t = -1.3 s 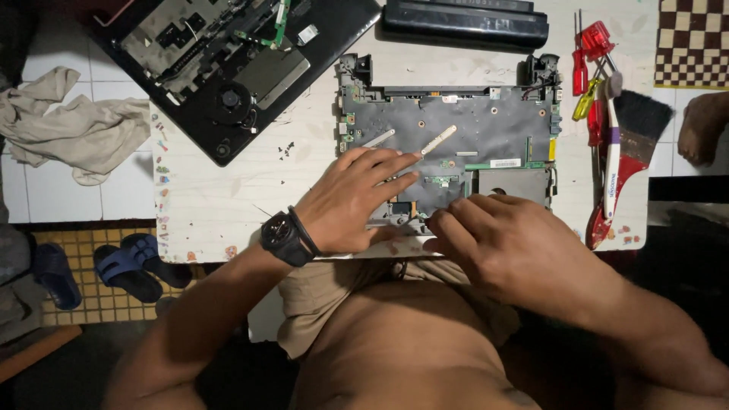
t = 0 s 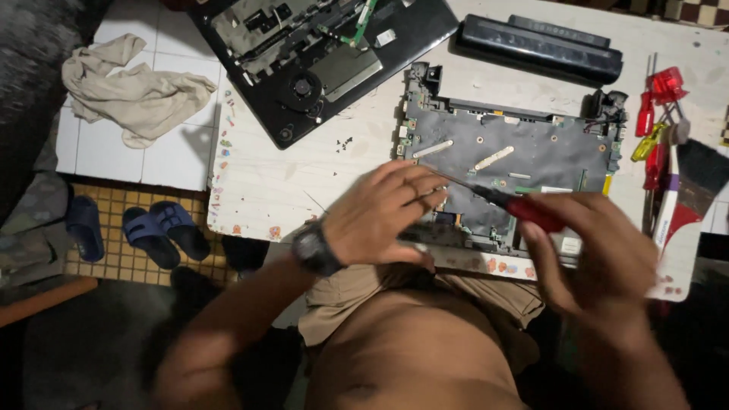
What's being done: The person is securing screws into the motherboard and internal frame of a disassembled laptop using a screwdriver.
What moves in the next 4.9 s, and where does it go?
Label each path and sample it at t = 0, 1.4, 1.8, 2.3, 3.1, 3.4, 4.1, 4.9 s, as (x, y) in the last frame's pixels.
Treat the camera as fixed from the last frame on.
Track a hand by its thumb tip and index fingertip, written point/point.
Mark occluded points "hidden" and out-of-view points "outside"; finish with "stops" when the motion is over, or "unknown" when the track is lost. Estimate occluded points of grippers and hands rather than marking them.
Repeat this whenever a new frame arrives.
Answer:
red-handled screwdriver with black collar: (509, 203) (374, 183) (387, 190) (448, 215) (496, 246) (518, 221) (467, 69) (458, 68)
left hand: (434, 265)/(447, 191) (308, 175)/(306, 169) (304, 175)/(305, 164) (370, 190)/(379, 187) (423, 216)/(429, 218) (437, 210)/(446, 207) (386, 112)/(413, 92) (427, 108)/(423, 92)
right hand: (526, 220)/(530, 201) (384, 194)/(376, 176) (401, 202)/(395, 184) (470, 234)/(475, 212) (524, 264)/(516, 241) (560, 231)/(542, 212) (457, 59)/(473, 64) (420, 78)/(479, 78)

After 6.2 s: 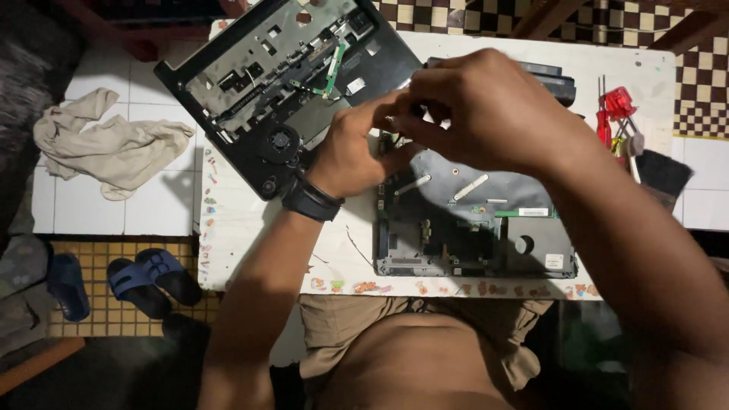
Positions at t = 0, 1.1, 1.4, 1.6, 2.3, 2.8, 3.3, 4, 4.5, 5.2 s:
red-handled screwdriver with black collar: (419, 110) (413, 119) (407, 119) (410, 122) (409, 120) (414, 119) (413, 120) (417, 117) (421, 115) (456, 195)
left hand: (422, 146)/(420, 100) (410, 136)/(403, 79) (389, 152)/(382, 146) (405, 160)/(390, 143) (406, 163)/(376, 149) (400, 163)/(389, 142) (399, 161)/(382, 149) (388, 165)/(396, 135) (366, 164)/(399, 133) (330, 82)/(334, 75)
right hand: (396, 121)/(408, 115) (396, 126)/(408, 111) (401, 125)/(420, 122) (404, 127)/(421, 124) (384, 123)/(418, 114) (400, 129)/(423, 117) (390, 126)/(418, 120) (407, 125)/(422, 126) (411, 121)/(423, 104) (490, 206)/(489, 189)

